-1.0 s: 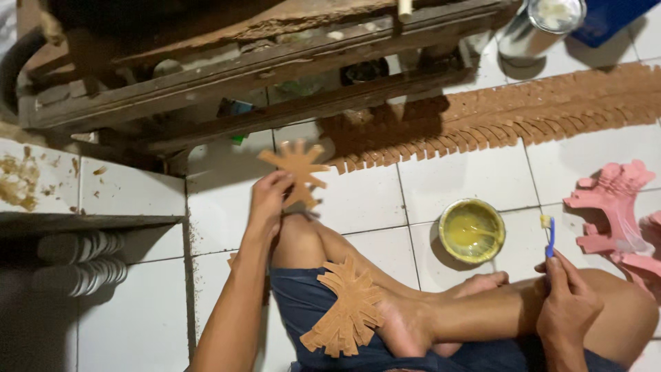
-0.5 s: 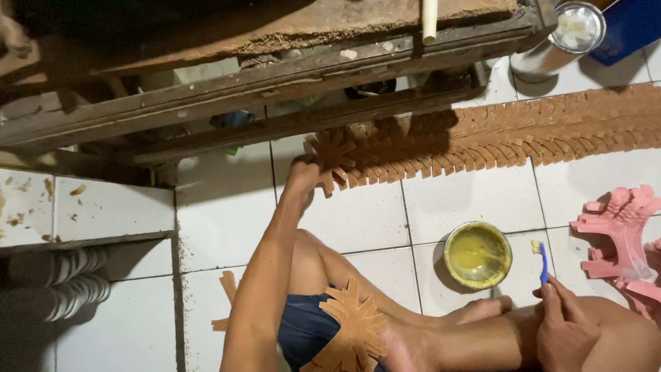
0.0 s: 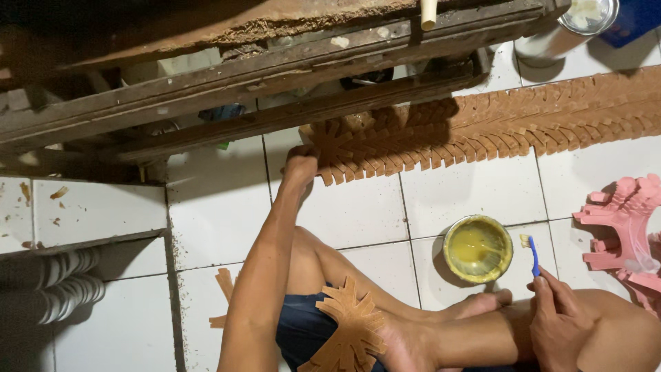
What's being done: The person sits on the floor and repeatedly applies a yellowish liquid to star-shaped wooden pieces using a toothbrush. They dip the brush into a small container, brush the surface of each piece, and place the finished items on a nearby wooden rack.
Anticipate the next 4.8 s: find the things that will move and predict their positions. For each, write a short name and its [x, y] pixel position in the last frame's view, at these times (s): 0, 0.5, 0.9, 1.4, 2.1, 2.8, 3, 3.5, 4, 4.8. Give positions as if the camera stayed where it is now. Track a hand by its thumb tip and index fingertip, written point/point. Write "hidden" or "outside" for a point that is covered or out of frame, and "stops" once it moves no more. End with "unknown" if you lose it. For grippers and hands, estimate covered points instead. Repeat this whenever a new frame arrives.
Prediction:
brown star-shaped cutout: [352, 317] [352, 317] [348, 303] [310, 295] [431, 310] [438, 333] [440, 338] [439, 313] [444, 342] [443, 318]
blue toothbrush: [535, 259] [530, 241] [502, 200] [426, 214] [654, 249] [497, 272] [477, 258] [513, 282] [488, 272] [534, 267]
small round yellow glue container: [477, 249] [477, 249] [443, 224] [426, 215] stops
left hand: [315, 155]/[317, 162] [301, 194]/[292, 180] [353, 324]/[334, 298] [321, 311]/[321, 298] [415, 290]/[415, 288] [428, 308]/[436, 274] [429, 311]/[439, 276] [436, 301]/[445, 273] [445, 331]/[441, 276] [434, 307]/[443, 278]
right hand: [540, 281]/[538, 272] [536, 261]/[534, 253] [502, 209]/[493, 209] [437, 227]/[434, 217] [656, 291]/[647, 284] [518, 302]/[517, 278] [503, 288]/[497, 264] [533, 311]/[531, 288] [512, 298]/[510, 276] [552, 297]/[552, 273]

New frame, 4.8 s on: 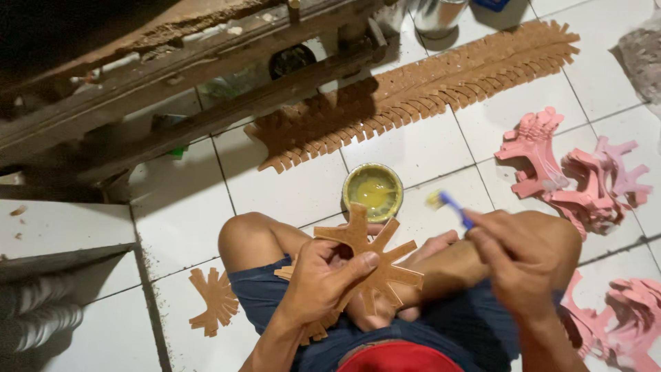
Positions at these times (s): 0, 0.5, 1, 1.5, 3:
brown star-shaped cutout: [373, 261] [378, 266] [363, 252] [369, 259] [342, 250]
blue toothbrush: [455, 210] [424, 234] [472, 217] [427, 231] [425, 220]
left hand: [372, 259]/[380, 234] [377, 258]/[386, 232] [376, 254]/[379, 228] [382, 260]/[389, 231] [356, 241]/[339, 220]
right hand: [475, 231]/[469, 210] [450, 251]/[443, 229] [495, 238]/[490, 218] [455, 250]/[446, 230] [448, 241]/[440, 225]

